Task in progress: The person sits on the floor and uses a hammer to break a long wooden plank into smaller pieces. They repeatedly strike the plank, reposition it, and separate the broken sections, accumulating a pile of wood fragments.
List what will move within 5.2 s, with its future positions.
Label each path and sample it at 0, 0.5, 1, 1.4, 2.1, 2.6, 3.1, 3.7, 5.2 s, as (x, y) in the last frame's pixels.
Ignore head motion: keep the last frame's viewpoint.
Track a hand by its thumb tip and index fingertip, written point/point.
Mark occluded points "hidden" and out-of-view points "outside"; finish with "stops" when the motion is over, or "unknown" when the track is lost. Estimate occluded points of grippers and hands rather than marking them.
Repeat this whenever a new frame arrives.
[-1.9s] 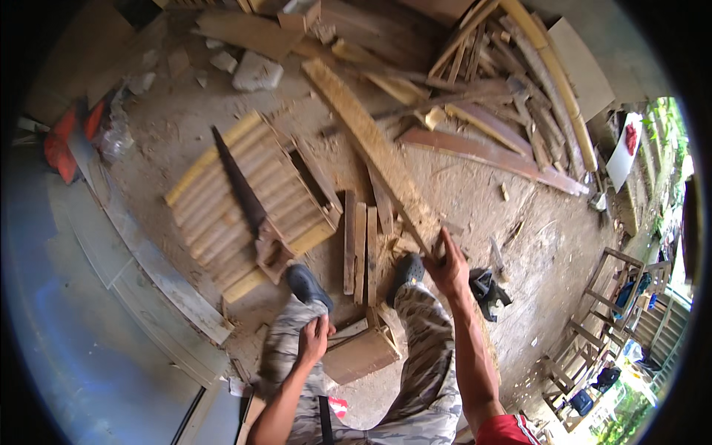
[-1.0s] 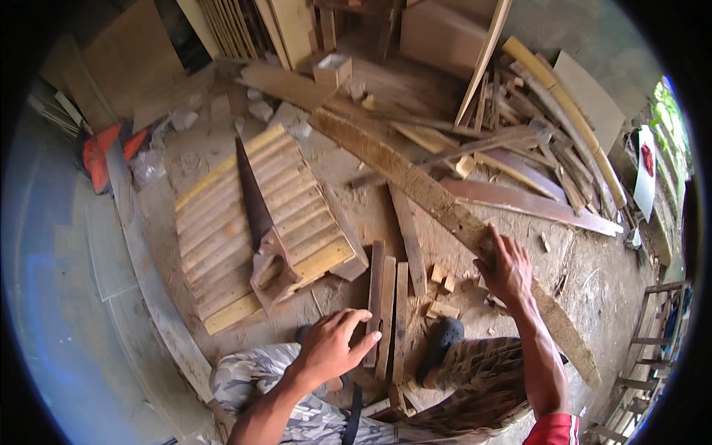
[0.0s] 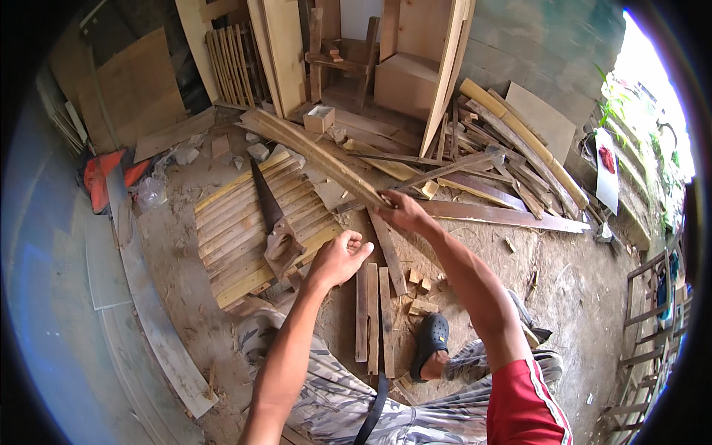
long rough wooden plank: (365, 194) (380, 199) (381, 226) (370, 227) (359, 223) (351, 218) (369, 232) (380, 260) (349, 220)
slatted wooden stool: (265, 228) (265, 228) (265, 228) (266, 226) (264, 224) (257, 206) (263, 206) stops
left hand: (371, 246)/(357, 239) (368, 240)/(355, 234) (345, 256)/(353, 229) (271, 282)/(273, 284) (252, 269)/(258, 272) (241, 241)/(250, 246) (316, 240)/(321, 250) (371, 239)/(365, 235) (342, 208)/(328, 205)
right hand: (376, 211)/(380, 192) (378, 203)/(382, 190) (385, 240)/(390, 228) (377, 241)/(376, 237) (371, 235)/(357, 241) (351, 208)/(345, 214) (369, 218)/(362, 224) (416, 264)/(414, 264) (474, 304)/(484, 269)

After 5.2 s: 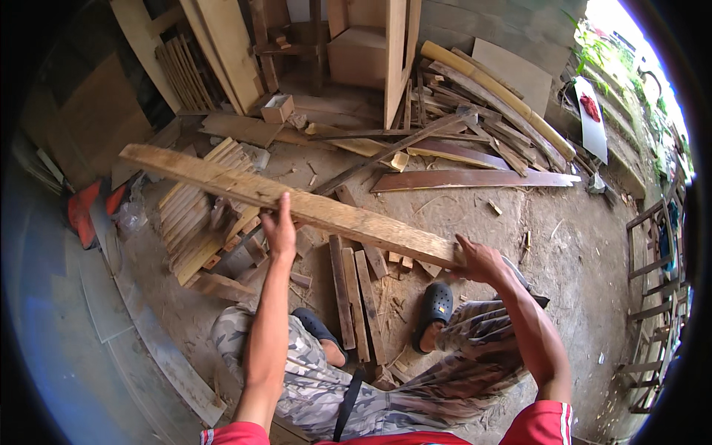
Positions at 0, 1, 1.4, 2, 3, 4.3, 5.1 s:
long rough wooden plank: (298, 206) (261, 256) (294, 260) (277, 265) (330, 246) (356, 269) (348, 283)
left hand: (287, 195)/(278, 195) (195, 276)/(201, 261) (208, 297)/(235, 265) (237, 282)/(265, 253) (303, 254)/(332, 251) (344, 293)/(332, 272) (339, 311)/(324, 281)
right hand: (454, 276)/(460, 235) (418, 219)/(415, 196) (452, 211)/(459, 193) (446, 235)/(456, 197) (418, 249)/(418, 216) (464, 245)/(478, 232) (463, 287)/(469, 290)

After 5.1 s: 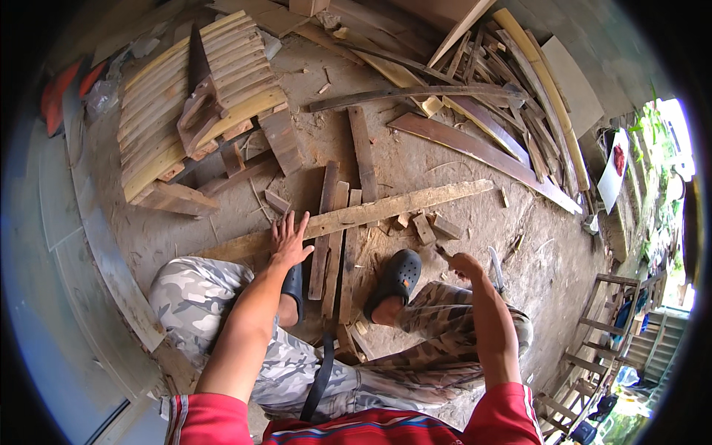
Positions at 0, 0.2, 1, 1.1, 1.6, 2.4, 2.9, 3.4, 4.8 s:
long rough wooden plank: (332, 221) (336, 220) (332, 224) (334, 223) (336, 223) (341, 226) (344, 220) (344, 217) (365, 220)
claw hammer with wooden handle: (449, 258) (439, 255) (374, 221) (366, 222) (367, 221) (375, 225) (383, 216) (381, 213) (369, 219)
left hand: (312, 250)/(305, 212) (321, 240)/(311, 211) (332, 235)/(321, 209) (330, 235)/(319, 210) (332, 237)/(324, 209) (325, 243)/(320, 214) (325, 238)/(320, 208) (298, 256)/(285, 230) (341, 180)/(347, 161)
right hand: (448, 266)/(452, 272) (442, 263)/(447, 265) (360, 240)/(367, 232) (347, 243)/(356, 236) (359, 245)/(361, 240) (362, 244)/(369, 239) (364, 217)/(373, 217) (366, 199)/(374, 205) (354, 220)/(360, 221)

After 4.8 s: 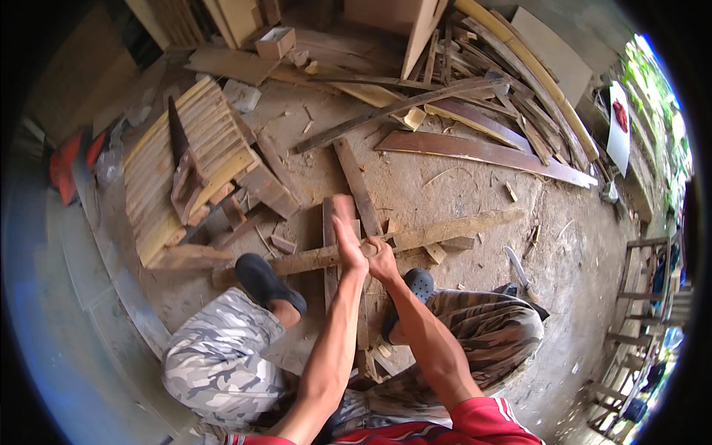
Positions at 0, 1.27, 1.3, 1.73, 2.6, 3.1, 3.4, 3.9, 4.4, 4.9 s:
claw hammer with wooden handle: (369, 249) (380, 258) (380, 259) (376, 255) (362, 258) (349, 259) (348, 263) (356, 241) (363, 240) (372, 246)
left hand: (330, 219)/(337, 198) (287, 234)/(298, 213) (269, 243)/(280, 222) (338, 263)/(323, 243) (290, 268)/(301, 254) (282, 255)/(282, 250) (276, 255)/(277, 250) (290, 259)/(284, 251) (324, 280)/(312, 257) (315, 237)/(312, 237)
right hand: (357, 251)/(363, 251) (369, 254)/(377, 255) (370, 253)/(379, 255) (360, 257)/(371, 254) (317, 270)/(324, 268) (309, 267)/(314, 267) (310, 266)/(314, 269) (330, 242)/(340, 247) (354, 244)/(362, 246) (361, 253)/(365, 251)

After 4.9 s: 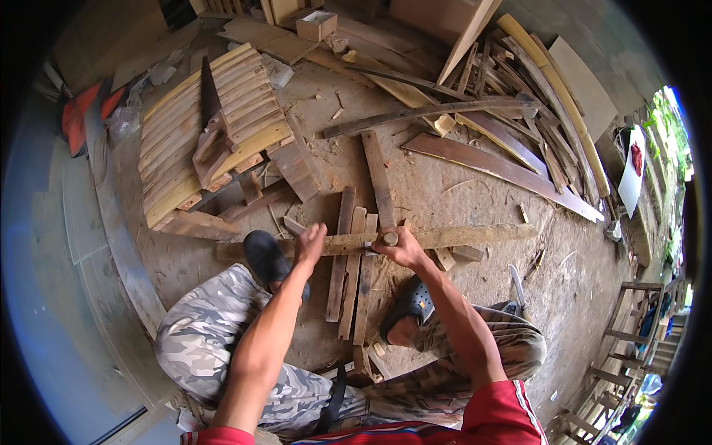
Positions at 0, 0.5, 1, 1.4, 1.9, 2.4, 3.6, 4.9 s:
claw hammer with wooden handle: (385, 241) (389, 252) (387, 248) (382, 246) (389, 242) (378, 242) (352, 237) (365, 246)
small pale wood block: (444, 258) (444, 258) (444, 258) (444, 258) (444, 258) (444, 258) (458, 268) (399, 244)
small dark wood block: (467, 253) (467, 253) (467, 253) (467, 253) (467, 253) (466, 260) hidden (469, 276)
left hand: (326, 225)/(321, 224) (356, 205)/(363, 181) (328, 188)/(334, 161) (250, 197)/(263, 172) (369, 213)/(376, 228) (382, 238)/(379, 239) (341, 226)/(347, 227) (352, 232)/(355, 235)
right hand: (373, 247)/(377, 245) (376, 257)/(379, 246) (374, 247)/(382, 242) (369, 245)/(379, 248) (442, 265)/(451, 262) (460, 271)/(470, 270) (465, 272)/(452, 271) (403, 258)/(406, 243)

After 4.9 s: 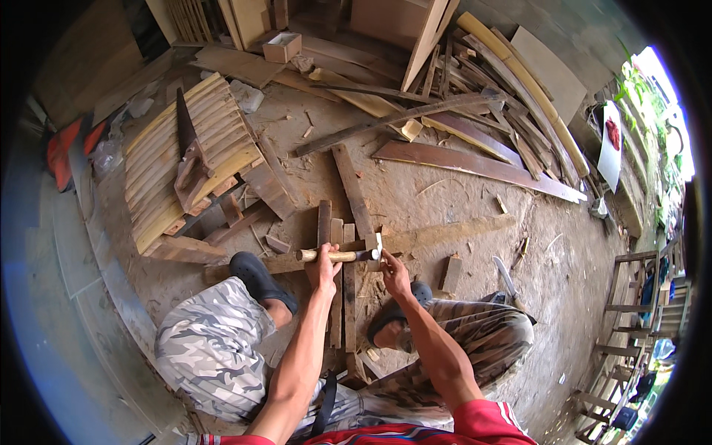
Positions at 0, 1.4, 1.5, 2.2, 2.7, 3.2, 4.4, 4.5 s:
claw hammer with wooden handle: (343, 256) (346, 264) (348, 267) (354, 268) (353, 259) (363, 262) (351, 255) (345, 253)
small pale wood block: (375, 249) (378, 243) (378, 243) (378, 243) (378, 243) (378, 243) (386, 250) (391, 251)
left hand: (328, 244)/(331, 246) (263, 233)/(290, 205) (250, 244)/(274, 214) (254, 245)/(274, 212) (287, 232)/(299, 201) (266, 241)/(282, 210) (349, 245)/(348, 248) (344, 242)/(344, 245)
right hand: (382, 263)/(384, 248) (327, 276)/(328, 267) (327, 275)/(328, 268) (336, 277)/(338, 269) (336, 269)/(338, 260) (341, 275)/(344, 266) (371, 266)/(388, 256) (380, 266)/(395, 256)

